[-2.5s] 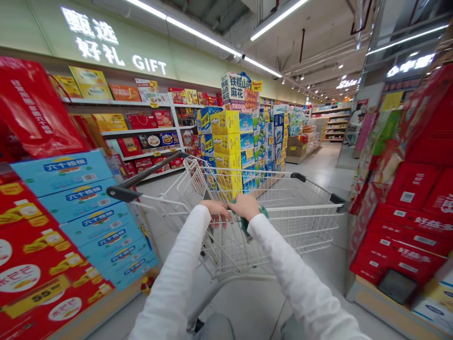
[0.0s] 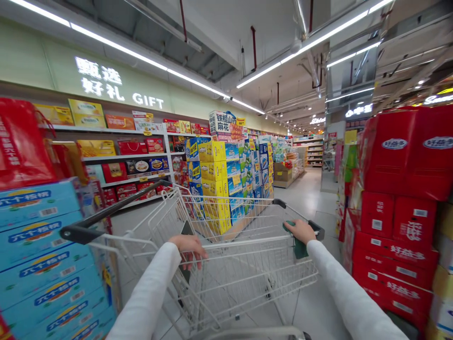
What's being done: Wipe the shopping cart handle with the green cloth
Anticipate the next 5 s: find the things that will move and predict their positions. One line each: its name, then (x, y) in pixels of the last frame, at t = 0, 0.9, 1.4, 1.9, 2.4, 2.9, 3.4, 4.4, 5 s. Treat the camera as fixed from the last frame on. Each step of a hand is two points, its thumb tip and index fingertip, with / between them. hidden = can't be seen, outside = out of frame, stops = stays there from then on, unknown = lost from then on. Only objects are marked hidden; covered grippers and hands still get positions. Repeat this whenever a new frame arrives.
green cloth: hidden (307, 257) (273, 266) (304, 246) (287, 267) (288, 262) (314, 255) (286, 256) (242, 257)
white wire shopping cart: (216, 253) (225, 254) (223, 256) (218, 259) (218, 258) (217, 258) (220, 255) (222, 257) (220, 259)
left hand: (208, 260)/(201, 265) (210, 258)/(201, 263) (211, 258)/(202, 262) (211, 262)/(204, 265) (212, 263)/(204, 265) (212, 262)/(205, 264) (212, 264)/(203, 268) (213, 263)/(205, 268) (219, 251)/(209, 265)

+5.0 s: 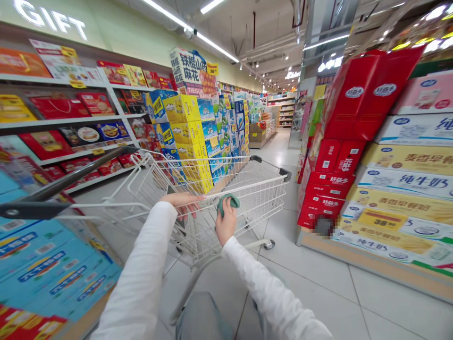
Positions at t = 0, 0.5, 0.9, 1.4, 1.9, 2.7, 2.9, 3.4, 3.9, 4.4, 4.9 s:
green cloth: (227, 202) (197, 214) (222, 208) (274, 187) (189, 213) (266, 191) (279, 191) (279, 198) (278, 196) (269, 198) (272, 195)
left hand: (207, 199)/(200, 213) (206, 193)/(198, 206) (186, 198)/(178, 207) (181, 198)/(177, 206) (180, 199)/(177, 206) stops
right hand: (221, 212)/(223, 197) (194, 232)/(190, 213) (227, 218)/(217, 210) (269, 196)/(267, 186) (200, 226)/(189, 218) (271, 203)/(263, 193) (281, 199)/(278, 187) (280, 197)/(284, 191) (270, 201)/(279, 192) (265, 197)/(276, 191) (267, 196)/(277, 186)

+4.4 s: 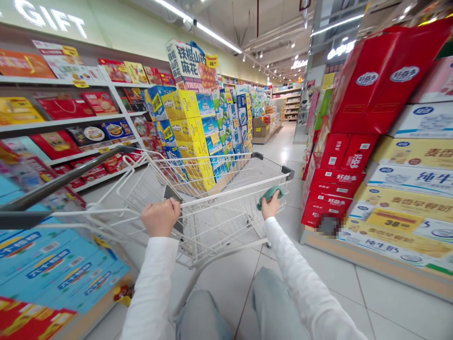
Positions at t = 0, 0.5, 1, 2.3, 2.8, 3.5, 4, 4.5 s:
green cloth: (270, 197) (273, 195) (272, 194) (271, 208) (242, 209) (236, 208) (206, 221) (262, 200)
right hand: (266, 197)/(278, 191) (267, 196)/(278, 185) (270, 190)/(285, 182) (271, 203)/(279, 199) (246, 212)/(250, 201) (235, 217)/(237, 205) (216, 227)/(206, 220) (269, 204)/(271, 195)

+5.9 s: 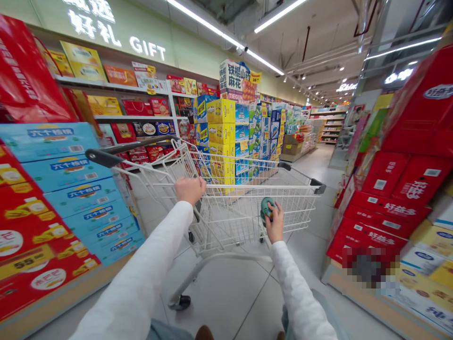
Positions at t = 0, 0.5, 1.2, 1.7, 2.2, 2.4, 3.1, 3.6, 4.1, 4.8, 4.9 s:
green cloth: (267, 208) (259, 208) (239, 208) (228, 210) (229, 211) (232, 214) (235, 206) (237, 218) (243, 206) (248, 219) (249, 214)
right hand: (267, 214)/(267, 205) (260, 216)/(260, 206) (243, 219)/(240, 209) (234, 219)/(226, 209) (239, 220)/(225, 214) (242, 222)/(228, 217) (245, 216)/(233, 210) (248, 226)/(235, 219) (251, 214)/(241, 206) (258, 225)/(245, 219) (260, 221)/(248, 215)

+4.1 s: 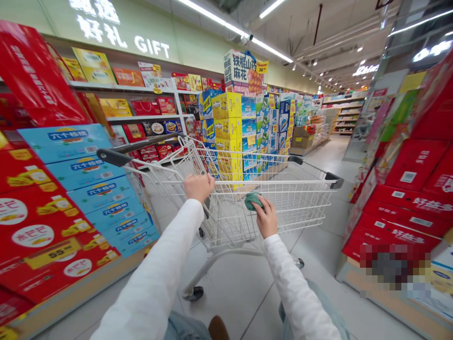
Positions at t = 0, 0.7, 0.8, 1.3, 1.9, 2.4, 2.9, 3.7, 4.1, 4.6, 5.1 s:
green cloth: (253, 201) (258, 214) (259, 209) (264, 201) (271, 206) (280, 201) (286, 205) (289, 211) (301, 201) (303, 210) (307, 205)
right hand: (261, 210)/(250, 201) (269, 221)/(255, 215) (271, 217)/(257, 210) (271, 210)/(262, 204) (281, 216)/(270, 209) (284, 211)/(280, 204) (295, 216)/(285, 208) (299, 219)/(288, 210) (306, 211)/(301, 200) (310, 219)/(304, 207) (310, 216)/(307, 204)

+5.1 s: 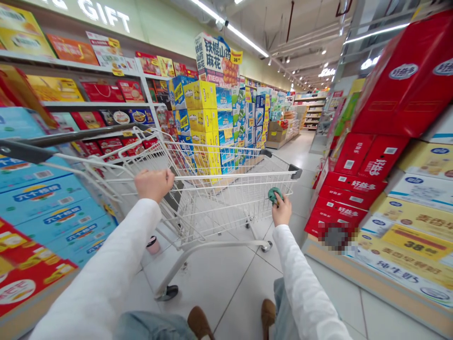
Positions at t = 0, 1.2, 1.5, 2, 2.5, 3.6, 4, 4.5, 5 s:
green cloth: (275, 195) (249, 194) (253, 196) (277, 197) (220, 204) (251, 197) (192, 209) (209, 207) (269, 199)
right hand: (277, 204)/(274, 193) (249, 201)/(250, 192) (256, 202)/(256, 192) (276, 197)/(283, 192) (224, 215)/(221, 204) (248, 204)/(254, 195) (198, 223)/(192, 210) (217, 216)/(210, 205) (268, 202)/(278, 195)

